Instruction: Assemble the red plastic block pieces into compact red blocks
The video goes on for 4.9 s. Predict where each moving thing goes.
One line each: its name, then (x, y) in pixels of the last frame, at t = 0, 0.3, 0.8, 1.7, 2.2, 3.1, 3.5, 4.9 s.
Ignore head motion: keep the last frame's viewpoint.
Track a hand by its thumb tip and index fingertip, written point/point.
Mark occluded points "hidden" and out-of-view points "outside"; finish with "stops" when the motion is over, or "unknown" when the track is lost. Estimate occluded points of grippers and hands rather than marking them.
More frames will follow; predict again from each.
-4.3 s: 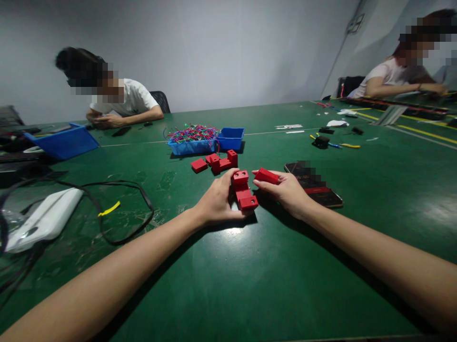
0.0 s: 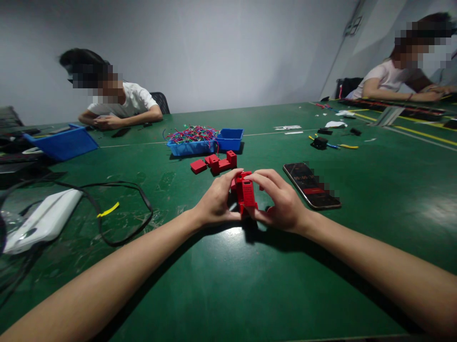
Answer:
flat red slotted block: (248, 194) (250, 193) (253, 189) (253, 189) (257, 186) (257, 188) (257, 190) (256, 195)
right hand: (251, 202)/(244, 180) (251, 204)/(245, 179) (253, 202)/(248, 180) (253, 202)/(247, 178) (251, 201)/(248, 174) (253, 201)/(250, 180) (253, 200)/(249, 178) (251, 210)/(243, 170)

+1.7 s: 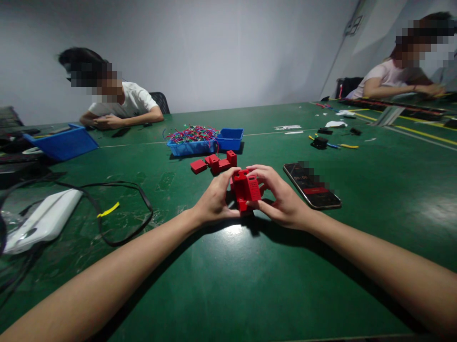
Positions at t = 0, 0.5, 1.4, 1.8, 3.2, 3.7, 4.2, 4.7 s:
flat red slotted block: (253, 188) (257, 186) (257, 187) (257, 189) (256, 194) (251, 192) (246, 183) (246, 185)
right hand: (253, 202)/(247, 178) (251, 201)/(248, 173) (253, 201)/(250, 179) (253, 200)/(249, 178) (251, 210)/(243, 169) (248, 206)/(243, 169) (249, 210)/(243, 195) (249, 209)/(241, 185)

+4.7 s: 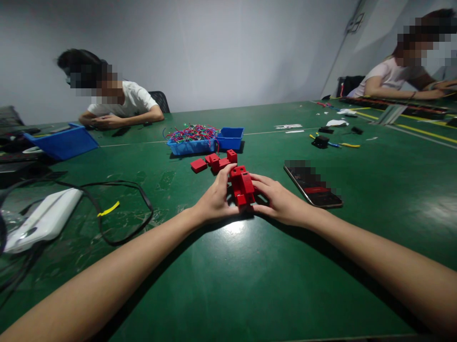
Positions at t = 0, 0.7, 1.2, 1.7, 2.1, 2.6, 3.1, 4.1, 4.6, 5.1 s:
flat red slotted block: hidden (258, 187) (263, 181) (261, 183) (261, 176) (264, 177) stops
right hand: (250, 208)/(242, 183) (255, 195)/(250, 184) (265, 168)/(264, 178) (256, 190)/(256, 187) (261, 182)/(259, 176) (262, 181)/(263, 175) (267, 184)/(264, 171) (259, 183)/(262, 167) (258, 183)/(263, 174) (255, 185)/(263, 161)

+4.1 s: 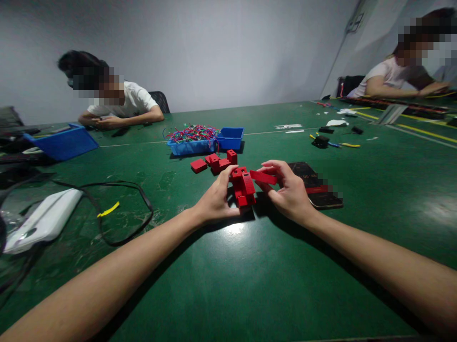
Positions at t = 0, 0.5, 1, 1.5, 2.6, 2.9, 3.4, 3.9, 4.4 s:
right hand: (260, 184)/(262, 167) (259, 183)/(264, 174) (256, 186)/(263, 161) (254, 184)/(262, 166) (272, 167)/(265, 169) (266, 174)/(263, 170) (263, 187)/(268, 175) (258, 176)/(259, 172) (265, 167)/(260, 164)

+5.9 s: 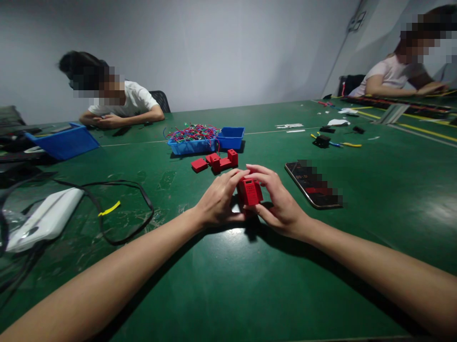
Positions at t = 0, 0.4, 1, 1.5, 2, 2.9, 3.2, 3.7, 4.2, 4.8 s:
red stepped plastic block assembly: (243, 193) (245, 196) (244, 193) (246, 198) stops
left hand: (250, 214)/(249, 173) (250, 214)/(250, 176) (250, 213)/(256, 180) (249, 212)/(257, 183) (249, 213)/(260, 188) (250, 212)/(262, 186) (250, 211)/(260, 186) (249, 210)/(260, 186) (250, 212)/(259, 186) (253, 212)/(259, 181)
right hand: (252, 205)/(246, 180) (250, 208)/(245, 180) (247, 205)/(244, 178) (250, 202)/(245, 179) (250, 204)/(249, 190) (251, 199)/(244, 182) (250, 198)/(244, 182) (251, 198)/(244, 181) (250, 198)/(244, 182) (250, 194)/(246, 184)

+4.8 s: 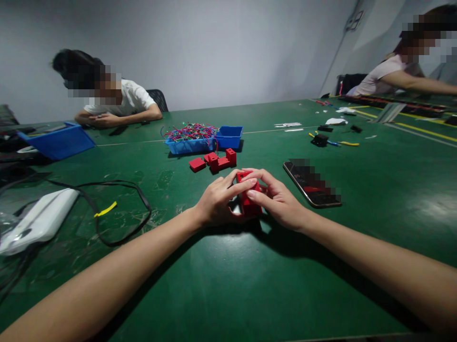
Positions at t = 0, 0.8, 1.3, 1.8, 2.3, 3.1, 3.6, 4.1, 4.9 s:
left hand: (251, 211)/(257, 180) (252, 216)/(257, 183) (251, 214)/(256, 185) (252, 216)/(255, 181) (250, 217)/(253, 177) (247, 215)/(251, 178) (250, 216)/(243, 170) (249, 210)/(247, 171) (250, 213)/(249, 177)
right hand: (248, 194)/(244, 184) (247, 196)/(244, 182) (248, 197)/(245, 184) (248, 194)/(245, 183) (247, 189)/(243, 177) (244, 197)/(240, 177) (243, 223)/(240, 166) (246, 202)/(245, 164) (247, 207)/(239, 169)

